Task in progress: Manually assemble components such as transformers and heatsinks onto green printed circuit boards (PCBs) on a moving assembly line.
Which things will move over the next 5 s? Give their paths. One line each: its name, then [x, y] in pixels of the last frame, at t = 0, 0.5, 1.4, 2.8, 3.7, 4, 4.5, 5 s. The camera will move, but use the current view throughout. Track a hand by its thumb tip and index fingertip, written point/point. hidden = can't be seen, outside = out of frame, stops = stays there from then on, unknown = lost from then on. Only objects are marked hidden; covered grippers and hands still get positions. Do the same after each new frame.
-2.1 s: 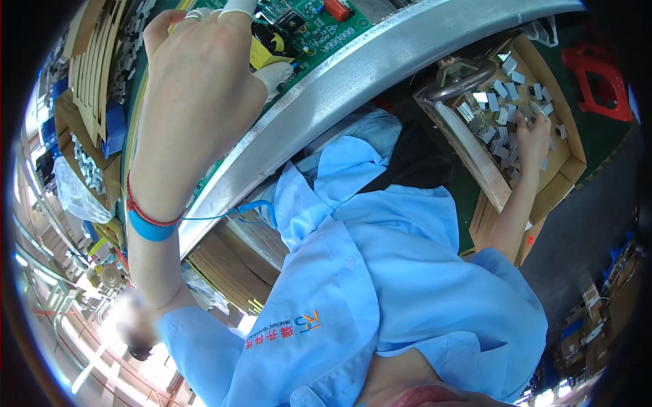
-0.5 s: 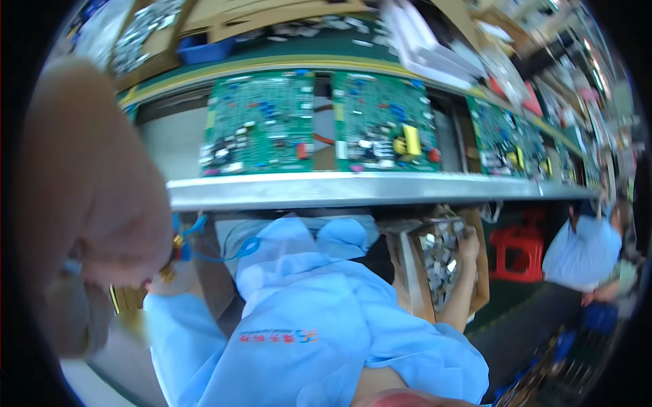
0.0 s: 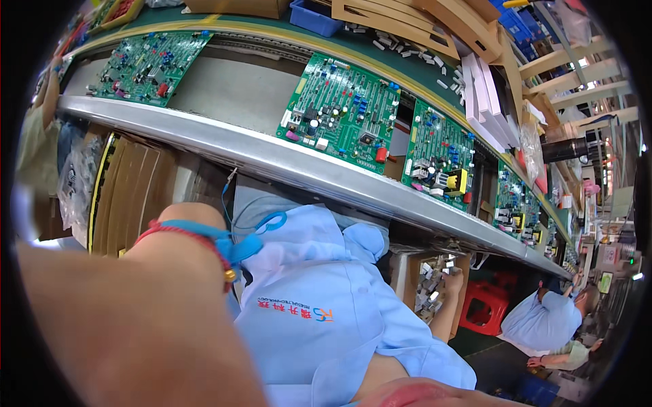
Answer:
yellow and black transformer: hidden hidden hidden hidden [72, 239] [177, 110] [366, 114] [362, 136]
large finned aluminium heatsink: hidden [499, 278] hidden hidden [339, 140] stops
right hand: [443, 274]/[452, 269] [502, 278]/[506, 271] [350, 149]/[340, 127] [397, 127]/[379, 93] [420, 119]/[416, 86] [441, 116]/[446, 88] [455, 115]/[462, 97] [454, 116]/[462, 98]

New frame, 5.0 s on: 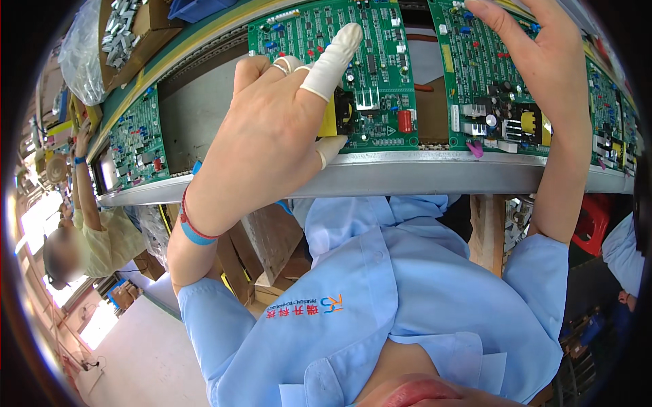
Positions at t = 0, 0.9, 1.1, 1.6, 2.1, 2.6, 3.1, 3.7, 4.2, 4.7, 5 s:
green circuit board: [489, 76] [489, 76] [489, 76] [489, 76] [536, 85] [573, 93] [585, 107] hidden hidden hidden hidden
green circuit board: [348, 75] [348, 75] [348, 75] [352, 70] [400, 63] [473, 64] [525, 76] [592, 100] stops
green circuit board: [145, 137] [145, 137] [145, 137] [145, 137] [145, 137] [145, 137] [145, 137] [145, 137] [145, 137] [145, 137] [160, 137]
yellow and black transformer: [530, 123] [530, 123] [530, 123] [530, 123] [565, 132] [591, 135] [605, 142] hidden hidden hidden hidden
yellow and black transformer: [334, 114] [344, 120] [333, 115] [355, 107] [419, 106] [495, 106] [543, 116] hidden hidden hidden hidden
large finned aluminium heatsink: [314, 126] [314, 126] [314, 126] [339, 119] [395, 117] [467, 113] [518, 117] hidden hidden hidden hidden
left hand: [317, 135]/[354, 37] [330, 137]/[368, 48] [334, 144]/[334, 30] [230, 91]/[237, 64] [297, 88]/[295, 39] [405, 82]/[374, 26] [472, 83]/[441, 29] [495, 104]/[483, 59] [328, 71]/[339, 37] [125, 131]/[117, 123] [137, 139]/[131, 134]
right hand: [474, 9]/outside [473, 7]/outside [479, 11]/outside [377, 186]/[339, 160] [315, 192]/[295, 165] [392, 167]/[389, 137] [460, 165]/[457, 131] [554, 175]/[551, 142] [584, 160]/[579, 137] [561, 101]/[551, 76] [519, 43]/[514, 22]

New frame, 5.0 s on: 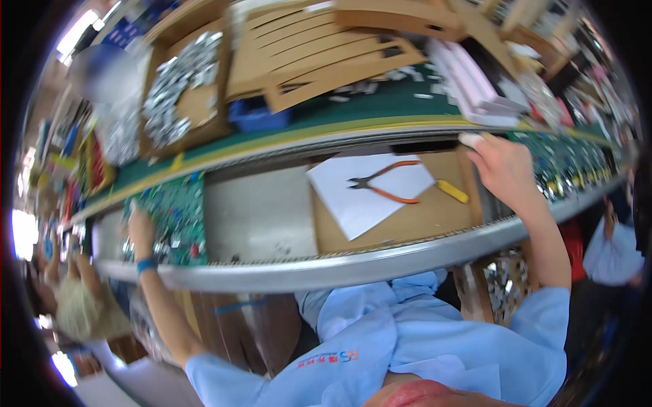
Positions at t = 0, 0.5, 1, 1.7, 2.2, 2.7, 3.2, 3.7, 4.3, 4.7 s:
green circuit board: [183, 219] [237, 205] [358, 197] [380, 190] stops
green circuit board: [141, 222] [172, 210] [260, 208] [277, 204] stops
small black block component: hidden hidden [510, 80] [515, 81] [495, 103] [457, 142] [380, 213] [368, 217] stops
small black block component: hidden hidden hidden hidden hidden hidden [404, 211] [404, 203] [403, 195] [408, 195]
small aluminium heatsink: hidden hidden hidden hidden hidden hidden hidden [303, 179] [351, 217] [353, 221]
left hand: [150, 211]/[144, 204] [173, 206]/[170, 195] [275, 201]/[275, 167] [288, 185]/[286, 151] [201, 106]/[204, 96] [203, 106]/[208, 97] [206, 80]/[208, 79] [294, 182]/[291, 169] [341, 225]/[347, 214] [342, 227]/[349, 217]
right hand: [478, 156]/[474, 143] [514, 89]/[510, 76] [510, 85]/[505, 71] [514, 88]/[508, 75] [512, 86]/[506, 71] [519, 76]/[521, 67] [394, 221]/[388, 202] [376, 225]/[373, 211] [397, 207]/[385, 185] [402, 205]/[392, 185]

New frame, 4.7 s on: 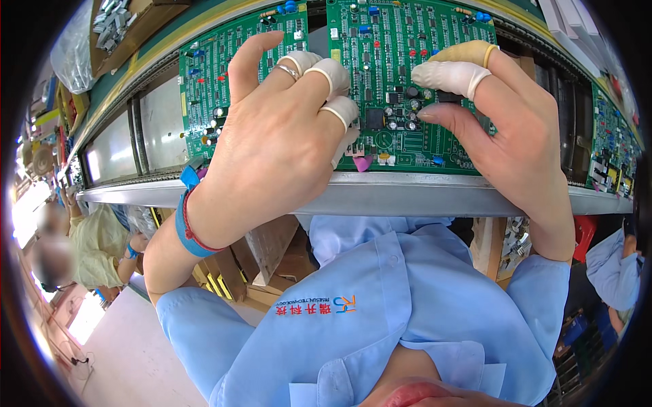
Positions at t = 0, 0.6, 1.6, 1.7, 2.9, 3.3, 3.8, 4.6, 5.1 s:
small black block component: [449, 97] hidden [225, 125] [216, 128] stops
small aluminium heatsink: [352, 124] hidden hidden hidden [393, 118] stops
small aluminium heatsink: hidden hidden hidden hidden [154, 120] [180, 122] [171, 118] [199, 137] [206, 140]
left hand: [333, 132]/[344, 117] [332, 132]/[340, 124] [113, 5]/outside [108, 7]/outside [151, 133]/[149, 110] [166, 134]/[170, 116] [161, 126]/[161, 107] [191, 142]/[184, 101] [199, 149]/[194, 110]
right hand: [439, 113]/[428, 76] [450, 98]/[436, 68] [245, 127]/[210, 125] [233, 127]/[200, 126] outside outside outside outside outside

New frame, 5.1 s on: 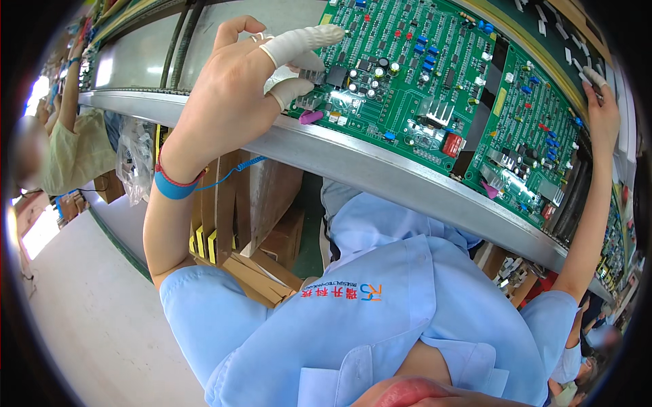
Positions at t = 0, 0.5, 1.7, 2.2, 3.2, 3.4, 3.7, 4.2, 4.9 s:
small aluminium heatsink: [314, 76] [312, 74] [336, 80] stops
long white plastic connector: [588, 81] [560, 66] [549, 78] [561, 97] stops
white plastic connector: hidden hidden hidden hidden [501, 158] [487, 158] [487, 158] [503, 171] [503, 171]
left hand: [298, 81]/[333, 36] [288, 81]/[325, 44] [507, 13]/[521, 4] [556, 48]/[540, 28] [491, 151]/[495, 119] [478, 149]/[484, 110] [480, 148]/[490, 101] [518, 2]/outside [469, 9]/outside
right hand: [587, 81]/[586, 70] [560, 73]/[564, 68] [544, 75]/[545, 71] [597, 97]/[596, 85] [581, 76]/[577, 66] [583, 74]/[579, 64] [583, 73]/[578, 63] [584, 84]/[586, 80] [594, 94]/[594, 83]

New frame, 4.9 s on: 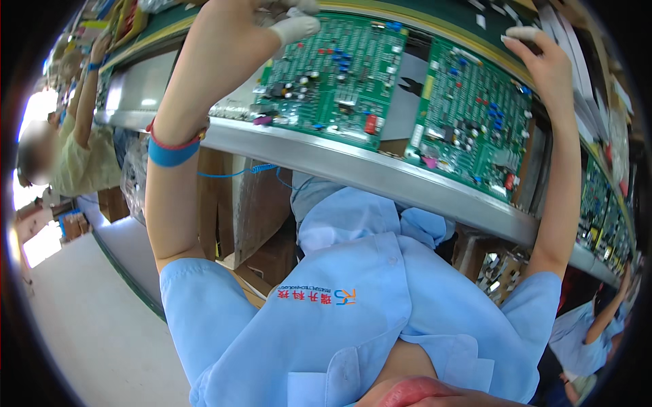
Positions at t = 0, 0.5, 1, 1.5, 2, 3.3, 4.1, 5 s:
long white plastic connector: [506, 39] [309, 10] [315, 21] stops
white plastic connector: [297, 13] [213, 77] [225, 92] [265, 103] [260, 108] hidden hidden hidden
left hand: [303, 18]/[305, 7] [217, 80]/[217, 61] [222, 98]/[225, 93] [255, 104]/[248, 106] [253, 103]/[243, 105] outside outside outside
right hand: [514, 43]/[512, 33] [318, 10]/[329, 8] [325, 15]/[330, 12] [336, 18]/[346, 8] [420, 28]/[421, 17] unknown

